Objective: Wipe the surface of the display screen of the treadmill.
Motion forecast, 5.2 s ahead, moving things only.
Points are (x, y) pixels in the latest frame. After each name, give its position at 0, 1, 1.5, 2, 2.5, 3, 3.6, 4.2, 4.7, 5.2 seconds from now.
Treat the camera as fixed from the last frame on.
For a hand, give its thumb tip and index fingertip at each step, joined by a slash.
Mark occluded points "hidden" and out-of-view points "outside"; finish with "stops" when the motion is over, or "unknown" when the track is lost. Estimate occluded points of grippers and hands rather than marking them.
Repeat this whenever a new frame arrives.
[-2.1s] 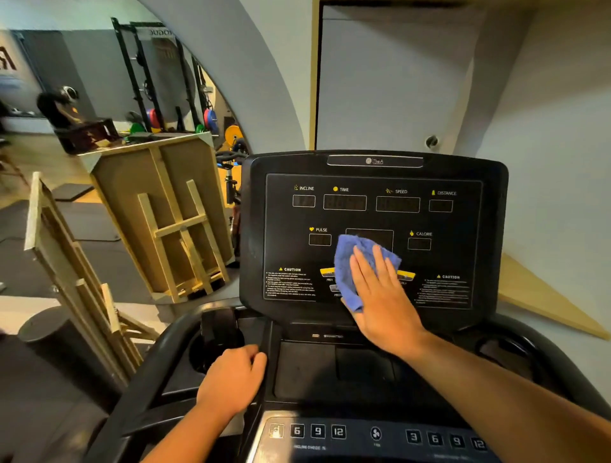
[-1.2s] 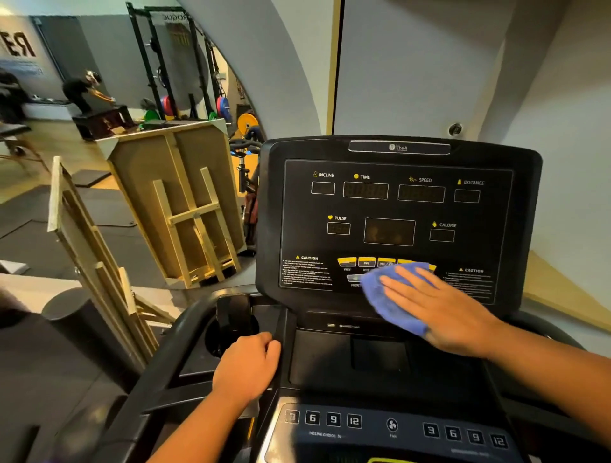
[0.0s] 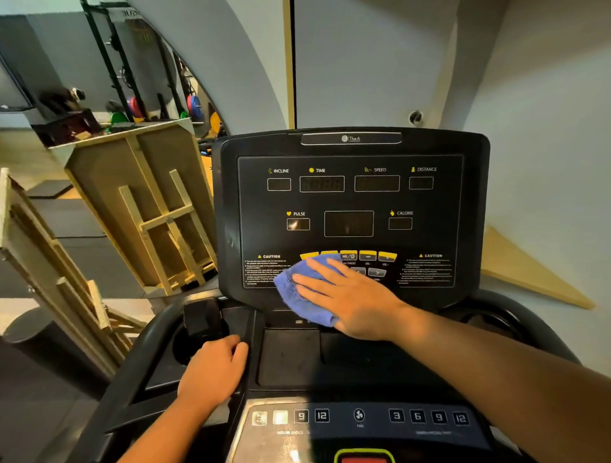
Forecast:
blue towel: (309, 287) (341, 291) (250, 259) (377, 256) (450, 179) (438, 164) (416, 192) (328, 245) (301, 208) (322, 159)
right hand: (326, 307)/(302, 279) (358, 309)/(332, 283) (268, 286)/(248, 246) (370, 286)/(374, 246) (413, 198)/(447, 175) (402, 179)/(439, 158) (387, 218)/(412, 183) (340, 265)/(325, 228) (310, 233)/(306, 190) (297, 186)/(325, 153)

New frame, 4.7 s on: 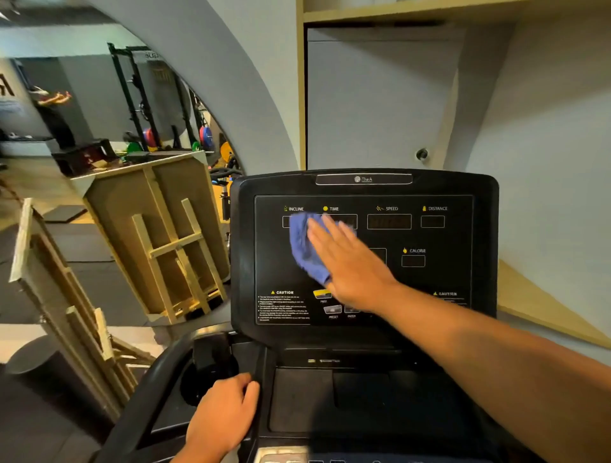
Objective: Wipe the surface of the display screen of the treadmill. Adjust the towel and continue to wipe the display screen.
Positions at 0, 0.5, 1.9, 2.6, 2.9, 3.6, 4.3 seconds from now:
blue towel: (314, 244) (335, 198) outside outside outside (448, 444) (436, 440)
left hand: (254, 377)/(250, 404) (252, 377)/(245, 403) (327, 433)/(346, 393) (407, 448)/(410, 419) (400, 458)/(416, 422) (364, 347)/(383, 366) (382, 402)/(407, 387)
right hand: (323, 269)/(319, 227) (311, 224)/(338, 192) (469, 413)/(410, 405) (539, 456)/(528, 448) (536, 444)/(530, 451) (479, 383)/(462, 382) (475, 419)/(479, 418)

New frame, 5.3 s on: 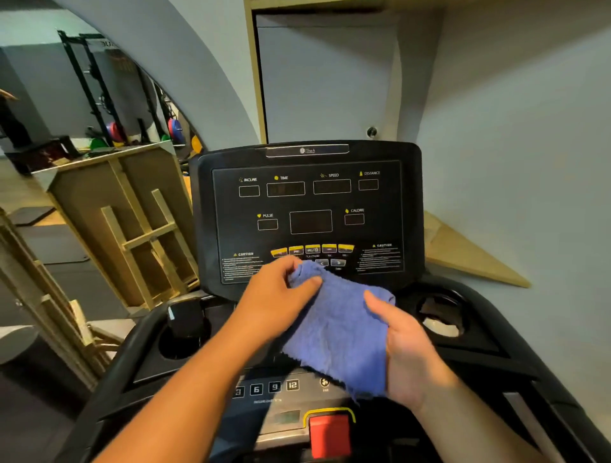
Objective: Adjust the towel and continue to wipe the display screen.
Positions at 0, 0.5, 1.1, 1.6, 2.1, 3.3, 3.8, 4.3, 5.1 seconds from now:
blue towel: (342, 328) (367, 281) (350, 198) (309, 214) (267, 216) (275, 272) (337, 258) (385, 253) (346, 213)
left hand: (317, 277)/(308, 282) (213, 344)/(215, 348) (218, 330)/(209, 355) (218, 328)/(212, 351) (215, 329)/(213, 351) (214, 332)/(213, 355) (214, 332)/(216, 355) stops
right hand: (342, 290)/(310, 295) (371, 265)/(362, 258) (319, 201)/(350, 184) (287, 239)/(300, 203) (247, 242)/(257, 204) (277, 296)/(259, 270) (322, 285)/(318, 249) (373, 275)/(371, 245) (324, 241)/(335, 204)

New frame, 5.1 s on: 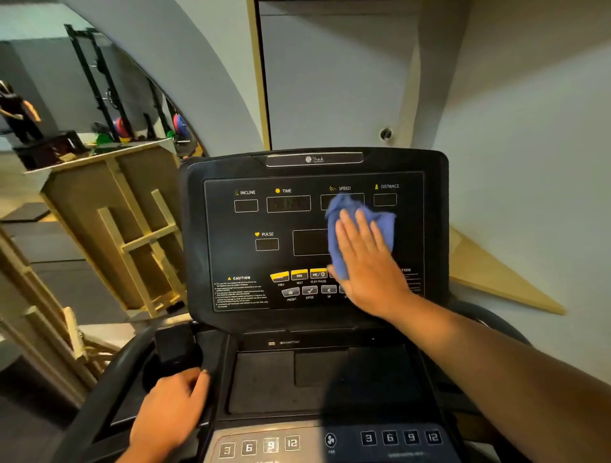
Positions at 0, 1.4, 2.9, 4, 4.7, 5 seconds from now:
blue towel: (358, 232) (330, 196) (388, 223) (410, 274) (234, 312) (304, 310)
left hand: (206, 368)/(207, 395) (205, 365)/(206, 383) (205, 364)/(208, 387) (203, 367)/(206, 393) (201, 370)/(192, 402) (203, 369)/(204, 396)
right hand: (332, 264)/(345, 221) (292, 215)/(325, 181) (345, 230)/(384, 209) (376, 291)/(408, 263) (237, 337)/(226, 299) (309, 333)/(297, 297)

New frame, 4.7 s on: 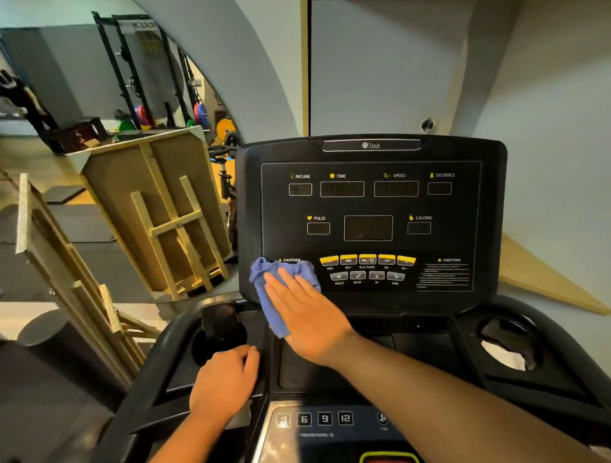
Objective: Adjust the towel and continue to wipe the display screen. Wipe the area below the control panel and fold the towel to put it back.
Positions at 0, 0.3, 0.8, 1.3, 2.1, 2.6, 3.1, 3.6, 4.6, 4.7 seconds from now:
blue towel: (283, 292) (351, 294) (454, 299) (536, 421) (390, 419) (446, 429) (465, 444) (450, 442) (331, 462) outside
left hand: (252, 345)/(245, 375) (254, 344)/(255, 370) (258, 361)/(259, 384) (235, 453)/(246, 442) outside (223, 462)/outside outside outside outside outside
right hand: (286, 316)/(276, 279) (355, 316)/(345, 281) (449, 302)/(443, 305) (562, 401)/(549, 395) outside/(366, 409) (393, 450)/(422, 409) outside/(444, 421) outside/(426, 444) outside outside

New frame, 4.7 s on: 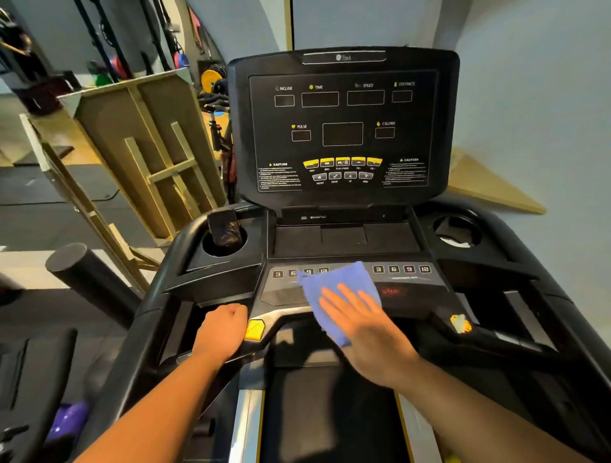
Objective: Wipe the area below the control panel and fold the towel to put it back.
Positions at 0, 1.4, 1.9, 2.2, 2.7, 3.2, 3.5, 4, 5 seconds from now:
blue towel: (341, 298) (291, 280) (440, 284) (432, 277) (300, 280) (434, 278) (333, 283) (302, 349) (354, 308)
left hand: (236, 310)/(241, 329) (236, 309)/(238, 329) (236, 308)/(239, 329) (236, 309)/(239, 329) (235, 311)/(238, 330) (236, 308)/(239, 329) (235, 309)/(239, 329) (287, 276)/(303, 286) (329, 291)/(330, 281)
right hand: (346, 339)/(327, 301) (268, 313)/(270, 269) (418, 309)/(424, 284) (407, 305)/(423, 273) (274, 314)/(279, 270) (411, 314)/(418, 279) (304, 317)/(314, 278) (299, 302)/(300, 325) (404, 301)/(383, 286)

